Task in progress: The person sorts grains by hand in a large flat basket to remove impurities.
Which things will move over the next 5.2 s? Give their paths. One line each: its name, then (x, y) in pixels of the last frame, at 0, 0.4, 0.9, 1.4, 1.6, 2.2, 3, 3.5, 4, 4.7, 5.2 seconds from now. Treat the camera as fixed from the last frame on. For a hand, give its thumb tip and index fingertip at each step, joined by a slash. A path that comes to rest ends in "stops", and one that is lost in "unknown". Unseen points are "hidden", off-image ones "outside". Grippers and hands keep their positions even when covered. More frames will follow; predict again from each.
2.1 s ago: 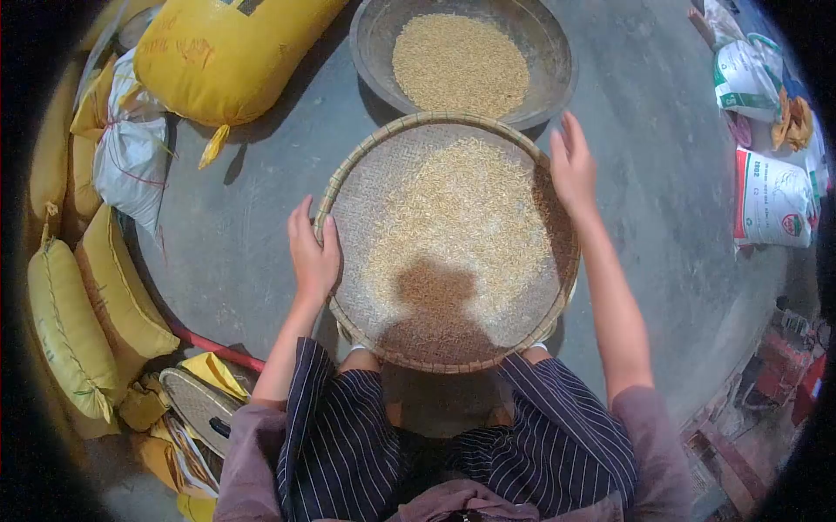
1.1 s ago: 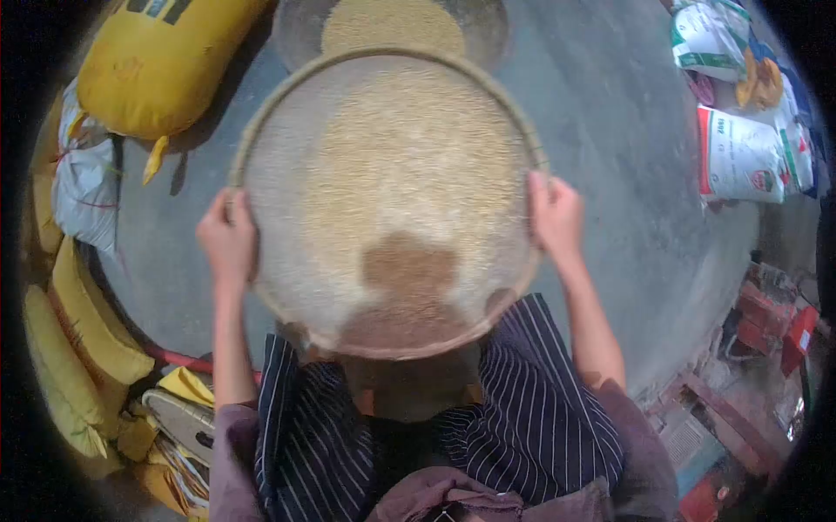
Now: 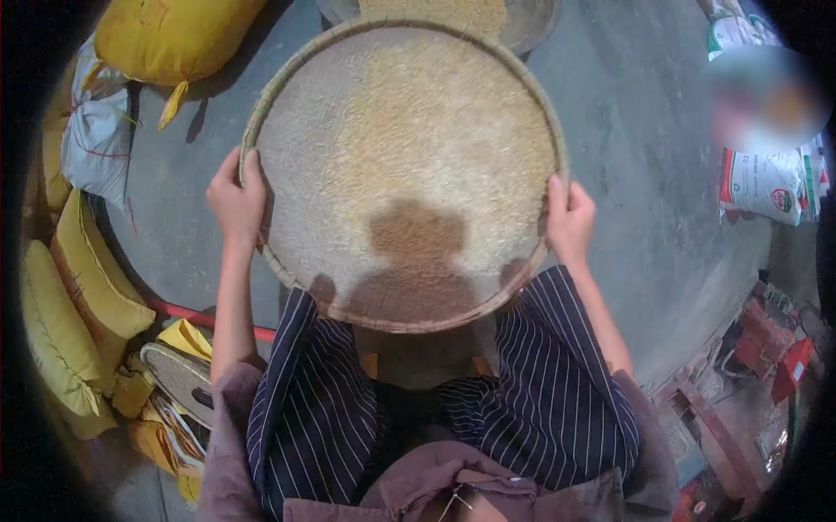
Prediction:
left hand: (261, 153)/(257, 147) (284, 174)/(275, 163) (268, 266)/(247, 243) (227, 419)/(206, 427) (231, 413)/(217, 422) (235, 412)/(236, 435) (238, 409)/(246, 426) (237, 407)/(249, 420) (240, 288)/(221, 252) (364, 195)/(355, 165) (362, 185)/(363, 176)
right hand: (568, 170)/(564, 194) (554, 185)/(559, 206) (570, 227)/(567, 240) (627, 297)/(605, 285) (646, 318)/(619, 300) (639, 319)/(602, 307) (629, 285)/(603, 277) (626, 318)/(600, 313) (526, 272)/(532, 262) (405, 265)/(421, 251) (414, 255)/(428, 238)

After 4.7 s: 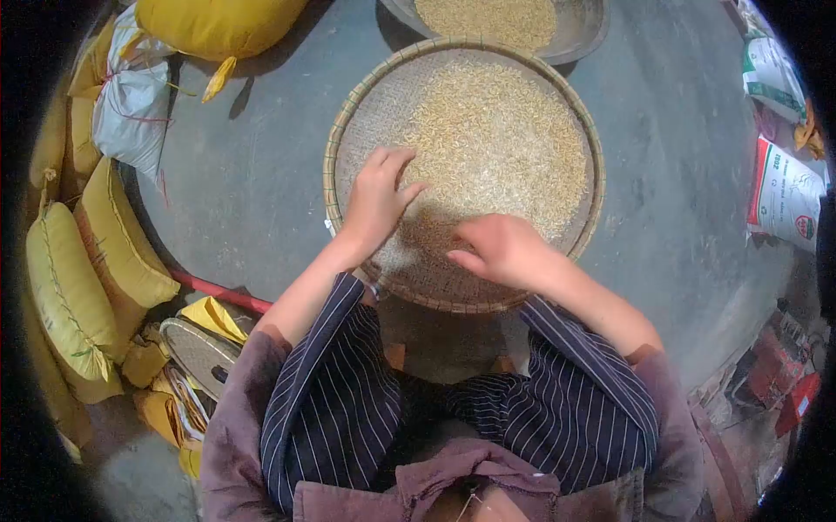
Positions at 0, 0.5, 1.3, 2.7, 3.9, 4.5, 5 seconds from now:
left hand: (418, 184)/(411, 154) (418, 173)/(418, 164) (437, 114)/(434, 99) (426, 131)/(425, 122) (419, 138)/(421, 127) (461, 228)/(466, 217) (449, 129)/(451, 112)
right hand: (454, 255)/(471, 243) (464, 246)/(478, 232) (460, 241)/(471, 225) (476, 179)/(464, 186) (474, 177)/(456, 204) (459, 191)/(437, 210) (462, 196)/(444, 217)

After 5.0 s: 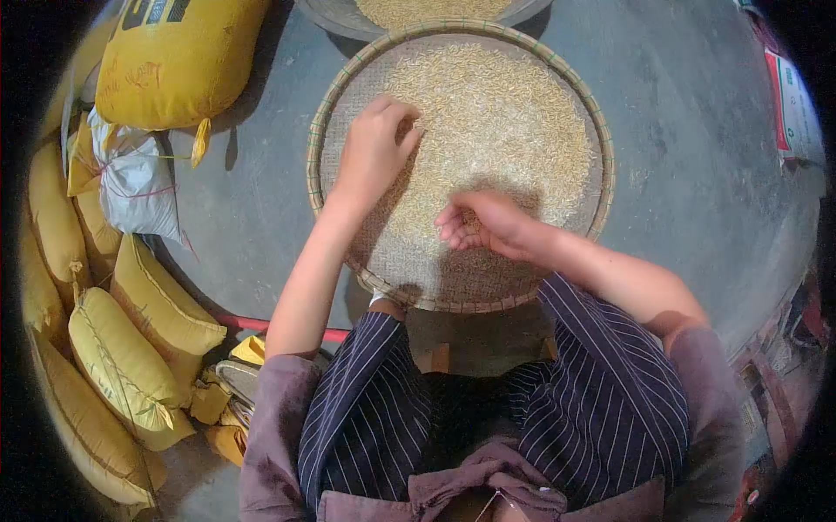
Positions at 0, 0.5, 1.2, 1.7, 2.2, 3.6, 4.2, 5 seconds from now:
left hand: (418, 131)/(415, 113) (414, 129)/(411, 119) (446, 215)/(441, 205) (392, 95)/(389, 76) (401, 76)/(396, 57) (450, 230)/(458, 222) (460, 221)/(453, 203) (351, 204)/(335, 190)
right hand: (453, 197)/(439, 224) (455, 194)/(441, 220) (454, 187)/(441, 209) (455, 191)/(443, 217) (455, 192)/(444, 214) (447, 209)/(434, 229) (461, 187)/(444, 201) outside

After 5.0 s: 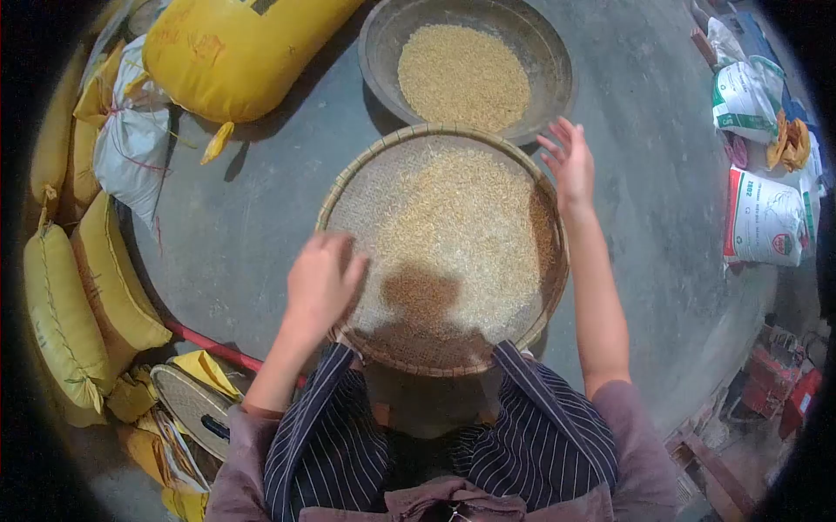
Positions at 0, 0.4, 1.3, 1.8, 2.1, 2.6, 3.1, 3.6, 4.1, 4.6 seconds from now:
left hand: (363, 260)/(350, 243) (327, 267)/(310, 259) (327, 266)/(309, 265) (415, 247)/(421, 238) (452, 243)/(477, 257) (436, 253)/(457, 261) (439, 250)/(464, 261) (439, 230)/(480, 245) (454, 53)/(463, 68) (396, 164)/(392, 138)
right hand: (577, 124)/(561, 120) (577, 192)/(577, 185) (532, 216)/(535, 208) (528, 225)/(526, 219) (473, 274)/(469, 260) (531, 230)/(534, 221) (537, 229)/(536, 223) (499, 246)/(494, 235) (554, 240)/(558, 227) (550, 260)/(554, 243)

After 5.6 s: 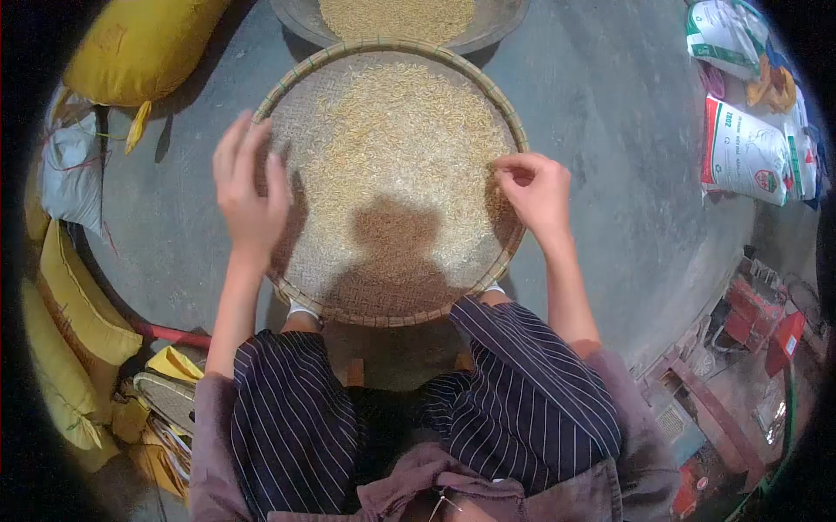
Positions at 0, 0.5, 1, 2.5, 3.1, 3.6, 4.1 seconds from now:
left hand: (274, 152)/(266, 121) (383, 167)/(416, 182) (380, 183)/(404, 196) (408, 200)/(430, 215) (418, 188)/(445, 203) (421, 152)/(464, 171) outside
right hand: (504, 174)/(501, 161) (510, 174)/(506, 160) (494, 173)/(496, 163) (496, 179)/(497, 171) (486, 191)/(484, 182) (497, 174)/(498, 163) (514, 175)/(519, 159)

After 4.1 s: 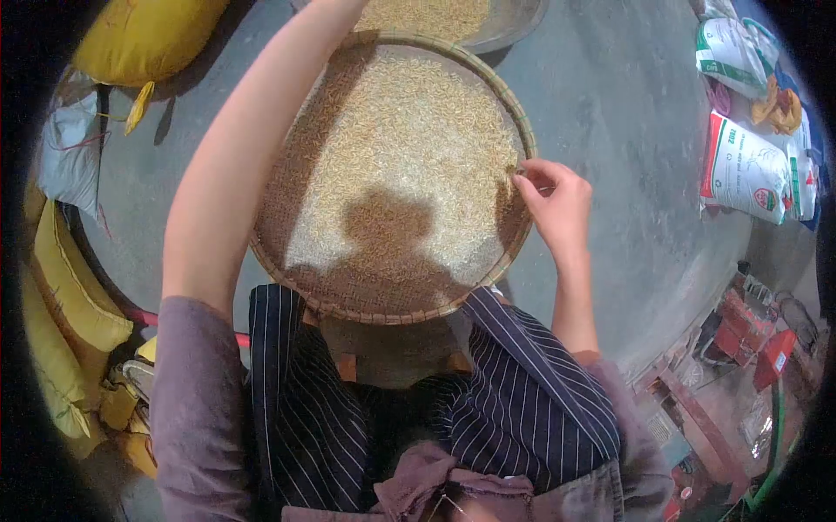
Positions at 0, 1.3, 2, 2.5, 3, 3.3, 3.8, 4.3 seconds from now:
left hand: outside (291, 117)/(297, 90) (405, 184)/(427, 194) outside (344, 196)/(336, 169) (353, 193)/(348, 171) (348, 185)/(352, 172) (365, 206)/(374, 180)
right hand: (522, 180)/(527, 164) (519, 164)/(516, 161) (777, 335)/(822, 240) (806, 340)/(819, 234) (760, 227)/(732, 130) (640, 123)/(602, 69) (420, 152)/(397, 155) (396, 179)/(370, 203)

